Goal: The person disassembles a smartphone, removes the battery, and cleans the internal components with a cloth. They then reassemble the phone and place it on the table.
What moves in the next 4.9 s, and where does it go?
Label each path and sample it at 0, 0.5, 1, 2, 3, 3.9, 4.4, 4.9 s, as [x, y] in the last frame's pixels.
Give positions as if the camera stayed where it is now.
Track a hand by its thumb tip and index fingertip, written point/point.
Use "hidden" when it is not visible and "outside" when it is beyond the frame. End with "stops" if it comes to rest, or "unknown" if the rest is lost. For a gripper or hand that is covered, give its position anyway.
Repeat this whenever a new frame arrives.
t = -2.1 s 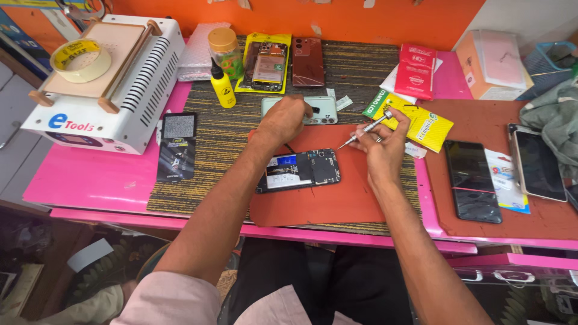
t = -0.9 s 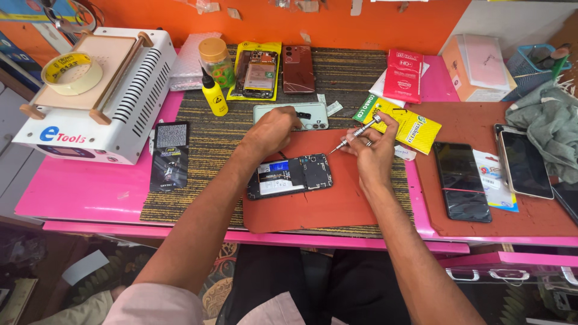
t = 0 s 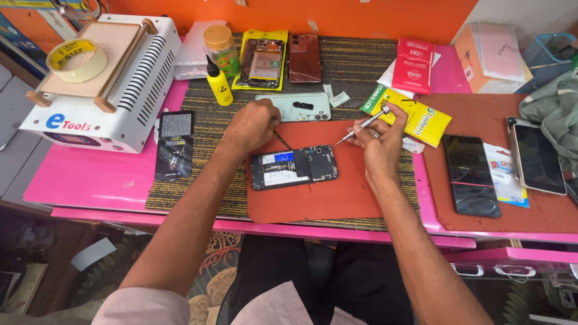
silver precision screwdriver: [362, 126] [362, 126] [361, 127] [362, 125] [346, 135] [323, 144] [312, 137] [307, 134]
small black camera lens cover: [303, 106] [303, 114] [287, 103] stops
left hand: [271, 121]/[275, 123] [269, 127]/[272, 126] [292, 113]/[292, 109] [293, 114]/[299, 113] [315, 162]/[307, 156] [290, 169]/[302, 163] [290, 152]/[296, 146] [288, 150]/[293, 143]
right hand: [359, 125]/[385, 104] [358, 126]/[384, 104] [359, 127]/[384, 104] [359, 127]/[385, 104] [337, 141]/[368, 115] [315, 154]/[335, 129] [306, 150]/[313, 120] [300, 146]/[304, 114]

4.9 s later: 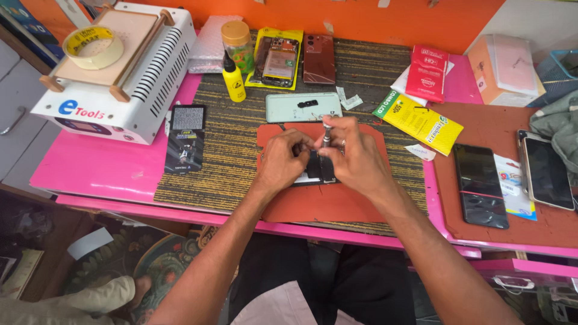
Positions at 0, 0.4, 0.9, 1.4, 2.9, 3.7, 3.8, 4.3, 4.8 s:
silver precision screwdriver: [326, 137] [329, 138] [378, 132] [370, 133] stops
small black camera lens cover: [307, 104] [307, 104] [307, 104] [307, 104] [307, 104] [307, 104] [307, 104] [322, 120] [320, 118]
left hand: [304, 153]/[310, 145] [306, 151]/[309, 145] [300, 122]/[305, 117] [310, 117]/[312, 116] [310, 171]/[320, 160] [296, 122]/[299, 119] [298, 125]/[300, 124] [299, 129]/[298, 130] [310, 120]/[308, 119]
right hand: [318, 149]/[325, 117] [314, 156]/[331, 119] [375, 126]/[404, 111] [366, 131]/[391, 112] stops

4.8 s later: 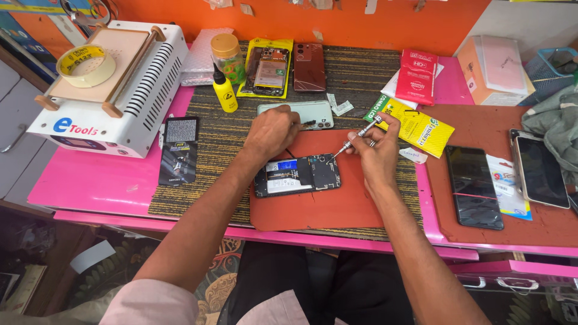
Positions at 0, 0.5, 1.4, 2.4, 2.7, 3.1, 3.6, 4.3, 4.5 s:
small black camera lens cover: [307, 124] [302, 144] stops
left hand: [298, 126]/[296, 125] [292, 127]/[298, 127] [302, 124]/[300, 122] [305, 126]/[309, 124] [297, 127]/[307, 124] [294, 126]/[305, 124] [286, 129]/[293, 130] [301, 121]/[299, 118] [299, 122]/[292, 119]

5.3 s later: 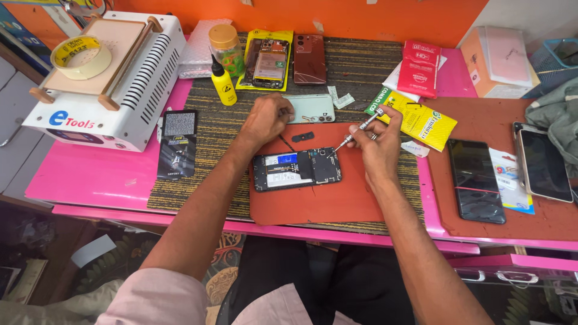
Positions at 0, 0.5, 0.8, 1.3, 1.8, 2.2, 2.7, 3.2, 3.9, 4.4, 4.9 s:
silver precision screwdriver: [359, 131] [367, 124] [357, 131] [356, 132] [365, 132] [352, 135] [348, 138] [345, 131] [338, 123] [341, 121] [366, 125]
pale green phone back cover: [299, 108] [299, 108] [299, 108] [299, 108] [299, 108] [299, 108] [299, 108] [299, 108] [299, 108] [299, 108] [280, 106]
left hand: [287, 116]/[292, 112] [313, 124]/[305, 124] [326, 151]/[322, 145] [328, 153]/[322, 149] [335, 160]/[328, 156] [322, 169]/[328, 156] [312, 170]/[325, 157] [311, 169]/[327, 153] [315, 178]/[307, 147] [271, 114]/[272, 110] [281, 128]/[286, 125]
right hand: [353, 128]/[378, 107] [362, 123]/[402, 97] [352, 132]/[386, 111] [355, 131]/[383, 113] [353, 132]/[391, 111] [347, 138]/[373, 113] [331, 142]/[360, 120] [336, 138]/[356, 112] [328, 137]/[347, 106] [331, 129]/[350, 100] [361, 125]/[390, 101]

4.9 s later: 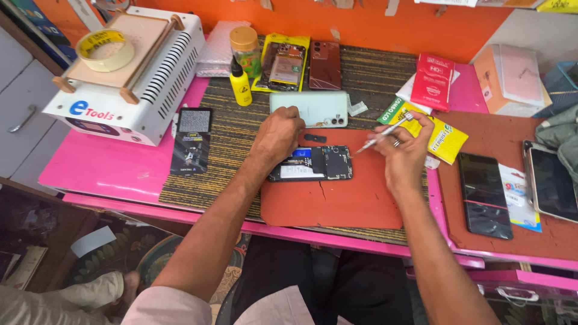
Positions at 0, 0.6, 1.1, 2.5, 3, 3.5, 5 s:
silver precision screwdriver: [383, 134] [384, 134] [384, 135] [386, 134] [381, 139] [368, 129] [392, 119]
pale green phone back cover: [309, 108] [314, 110] [316, 111] [318, 109] [321, 122] [313, 116] [295, 102]
left hand: [297, 130]/[302, 128] [288, 125]/[290, 123] [287, 133]/[296, 133] [287, 121]/[280, 109] [287, 124]/[283, 114] [282, 120]/[277, 116] [343, 117]/[345, 115]
right hand: [378, 133]/[409, 111] [381, 135]/[409, 113] [381, 134]/[407, 113] [382, 134]/[408, 114] [367, 139]/[380, 124] [373, 135]/[377, 126] [387, 133]/[414, 104]

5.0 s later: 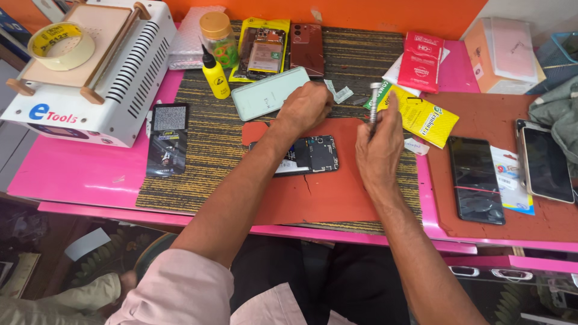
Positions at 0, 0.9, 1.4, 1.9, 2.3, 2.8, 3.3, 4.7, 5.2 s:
silver precision screwdriver: [373, 108] [364, 125] [362, 131] [358, 138] [353, 145] [349, 145] [349, 141] [375, 133] hidden
pale green phone back cover: [270, 93] [270, 93] [270, 93] [270, 93] [270, 93] [270, 93] [270, 93] [272, 97] [283, 121]
yellow glue bottle with black nozzle: [215, 79] [215, 79] [215, 79] [215, 79] [215, 79] [215, 79] [215, 79] [200, 75] [193, 82]
left hand: [325, 108]/[328, 106] [326, 152]/[322, 144] [327, 158]/[324, 153] [337, 171]/[330, 165] [324, 175]/[333, 165] [321, 174]/[332, 166] [320, 175]/[329, 166] [251, 113]/[223, 83] [251, 123]/[245, 109]
right hand: [369, 123]/[394, 91] [356, 135]/[392, 107] [354, 137]/[389, 110] [348, 146]/[377, 120] [345, 150]/[369, 125] [346, 154]/[360, 127] [340, 151]/[361, 123] [373, 148]/[372, 119] [323, 133]/[322, 124]

